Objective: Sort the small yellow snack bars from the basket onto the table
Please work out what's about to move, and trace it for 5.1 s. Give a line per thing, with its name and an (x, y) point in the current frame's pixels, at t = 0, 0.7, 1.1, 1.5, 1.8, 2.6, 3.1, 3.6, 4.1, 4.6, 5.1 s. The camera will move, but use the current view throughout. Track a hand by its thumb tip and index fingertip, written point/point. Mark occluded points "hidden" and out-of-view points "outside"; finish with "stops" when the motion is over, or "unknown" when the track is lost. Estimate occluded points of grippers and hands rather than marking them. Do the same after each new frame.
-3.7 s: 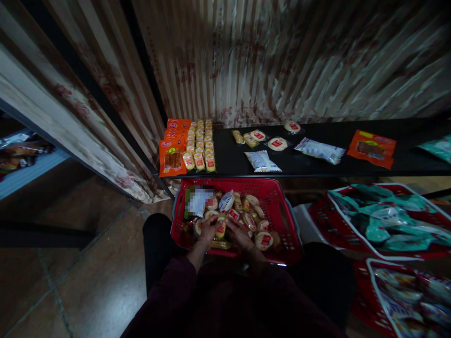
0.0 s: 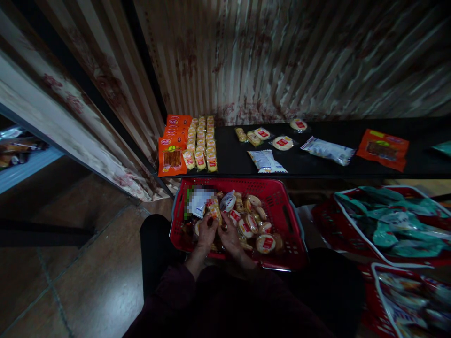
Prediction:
right hand: (218, 224)/(218, 212) (226, 218)/(222, 213) (226, 218)/(224, 214) (224, 218)/(222, 215) (221, 218)/(222, 212) stops

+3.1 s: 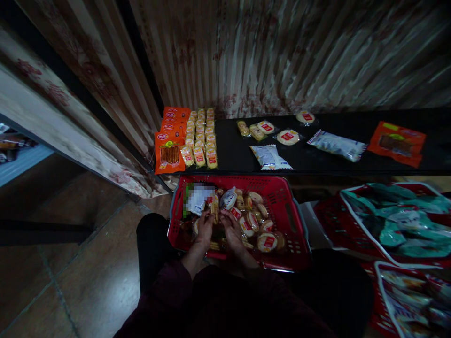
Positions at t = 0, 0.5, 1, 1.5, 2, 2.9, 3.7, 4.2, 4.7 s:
small yellow snack bar: (215, 207) (215, 208) (216, 209) (215, 207) (214, 209) (222, 206) (237, 160) (235, 138) (233, 127)
left hand: (213, 215)/(213, 213) (212, 214)/(213, 212) (214, 211)/(216, 212) (215, 211)/(216, 211) (212, 211)/(215, 210) (220, 216)/(219, 207) (231, 175)/(233, 163) (235, 146)/(234, 141) (233, 133)/(234, 130)
right hand: (221, 215)/(220, 212) (219, 213)/(219, 209) (219, 215)/(220, 209) (219, 215)/(219, 209) (220, 216)/(218, 210) (222, 212)/(220, 210) (235, 169)/(237, 163) unknown

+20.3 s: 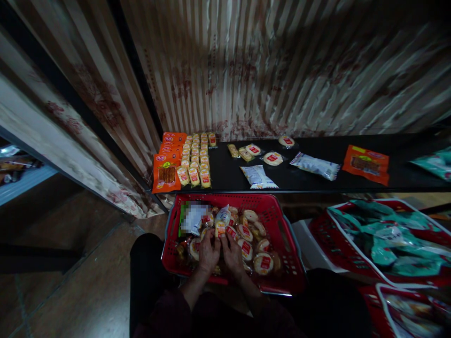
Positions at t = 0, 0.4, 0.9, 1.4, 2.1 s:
small yellow snack bar: (220, 229) (221, 225) (227, 214) (228, 201) (229, 176)
left hand: (217, 238)/(217, 231) (217, 235)/(217, 228) (222, 223)/(222, 217) (223, 210)/(225, 207) (223, 188)/(226, 182)
right hand: (223, 235)/(221, 231) (224, 232)/(221, 228) (230, 221)/(229, 215) (232, 208)/(231, 202) (232, 183)/(232, 178)

